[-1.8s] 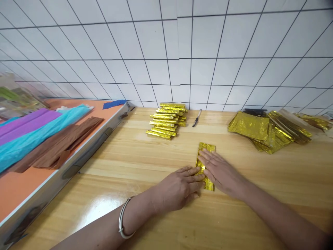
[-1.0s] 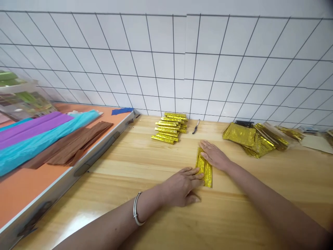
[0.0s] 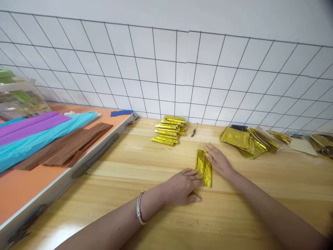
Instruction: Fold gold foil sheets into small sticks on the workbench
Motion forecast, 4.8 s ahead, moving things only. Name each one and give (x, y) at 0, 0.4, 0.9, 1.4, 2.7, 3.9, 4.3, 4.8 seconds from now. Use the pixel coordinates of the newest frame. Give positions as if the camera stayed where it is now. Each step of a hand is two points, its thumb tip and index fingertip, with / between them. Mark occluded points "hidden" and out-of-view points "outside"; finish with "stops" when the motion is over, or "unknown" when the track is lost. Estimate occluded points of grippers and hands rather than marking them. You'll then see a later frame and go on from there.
left hand: (201, 202)/(207, 183) (202, 203)/(207, 183) (196, 178)/(200, 175) (196, 175)/(200, 161) (207, 201)/(212, 190) (206, 199)/(212, 189) (198, 188)/(199, 187) (196, 188)/(196, 188)
right hand: (208, 154)/(205, 146) (202, 169)/(196, 159) (201, 169)/(195, 159) (201, 170)/(196, 157) (201, 170)/(196, 158) (213, 190)/(206, 176) stops

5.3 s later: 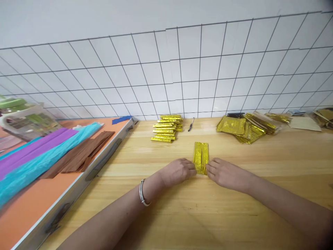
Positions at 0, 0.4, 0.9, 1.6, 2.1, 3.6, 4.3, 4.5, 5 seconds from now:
right hand: (213, 175)/(210, 176) (213, 173)/(208, 174) (213, 173)/(208, 170) (213, 171)/(208, 170) (212, 171)/(207, 170) (209, 167)/(209, 169) stops

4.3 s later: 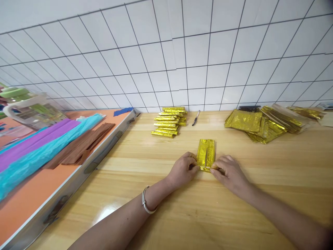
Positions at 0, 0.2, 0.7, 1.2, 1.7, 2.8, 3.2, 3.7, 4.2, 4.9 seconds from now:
left hand: (199, 166)/(197, 171) (198, 166)/(196, 171) (198, 167)/(195, 169) (200, 174)/(200, 174) (200, 168)/(198, 172) (202, 171)/(203, 172) (202, 172)/(202, 173) (201, 170)/(202, 173) (200, 171)/(200, 169) (198, 169)/(197, 168)

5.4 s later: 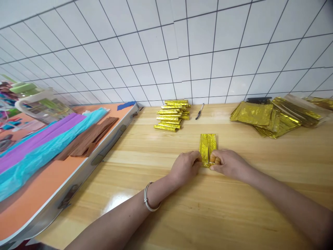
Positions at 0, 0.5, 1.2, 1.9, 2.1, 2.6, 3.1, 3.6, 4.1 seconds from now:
left hand: (199, 163)/(200, 164) (199, 166)/(204, 165) (202, 173)/(203, 174) (203, 170)/(205, 168) (203, 170)/(204, 168) (205, 168)/(209, 164) (205, 167)/(205, 168) (207, 168)/(208, 167) (207, 167)/(208, 165)

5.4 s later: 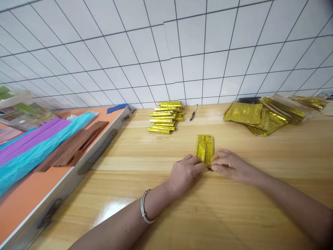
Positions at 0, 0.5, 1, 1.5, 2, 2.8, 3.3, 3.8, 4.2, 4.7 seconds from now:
left hand: (201, 170)/(203, 172) (202, 170)/(204, 171) (202, 170)/(203, 168) (202, 170)/(206, 171) (203, 170)/(205, 170) (204, 170)/(206, 170) (205, 170)/(207, 170) (198, 169)/(200, 164) (198, 171)/(200, 171) (201, 176)/(203, 173)
right hand: (212, 170)/(211, 172) (211, 167)/(212, 166) (213, 165)/(213, 166) (211, 166)/(212, 166) (210, 167)/(212, 165) (216, 169)/(213, 167) (218, 174)/(216, 170) (215, 168)/(218, 173) (214, 168)/(218, 171) (214, 167)/(218, 170)

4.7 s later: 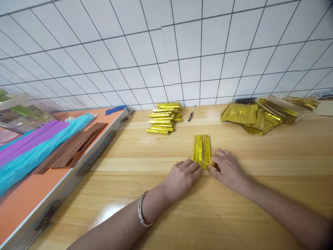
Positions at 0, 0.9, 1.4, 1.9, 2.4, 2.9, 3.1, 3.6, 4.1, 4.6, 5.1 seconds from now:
gold foil sheet: (202, 151) (202, 151) (206, 151) (213, 157) (214, 159) (213, 164) (216, 167) (215, 163) (215, 162) (214, 159) (213, 157)
left hand: (198, 175)/(201, 172) (205, 185)/(203, 177) (208, 191)/(204, 170) (200, 177)/(205, 172) (203, 172)/(204, 171) (200, 154)/(206, 153) (200, 151)/(207, 150) (201, 157)/(206, 149) (216, 174)/(207, 149) (212, 174)/(205, 146) (212, 172)/(209, 152)
right hand: (212, 166)/(215, 168) (216, 167)/(211, 167) (214, 175)/(211, 175) (210, 182)/(207, 181) (224, 156)/(224, 155) (220, 183)/(221, 186) (222, 158)/(216, 160) (216, 157)/(208, 146) (216, 161)/(208, 146) (216, 163)/(208, 147) (227, 162)/(215, 160)

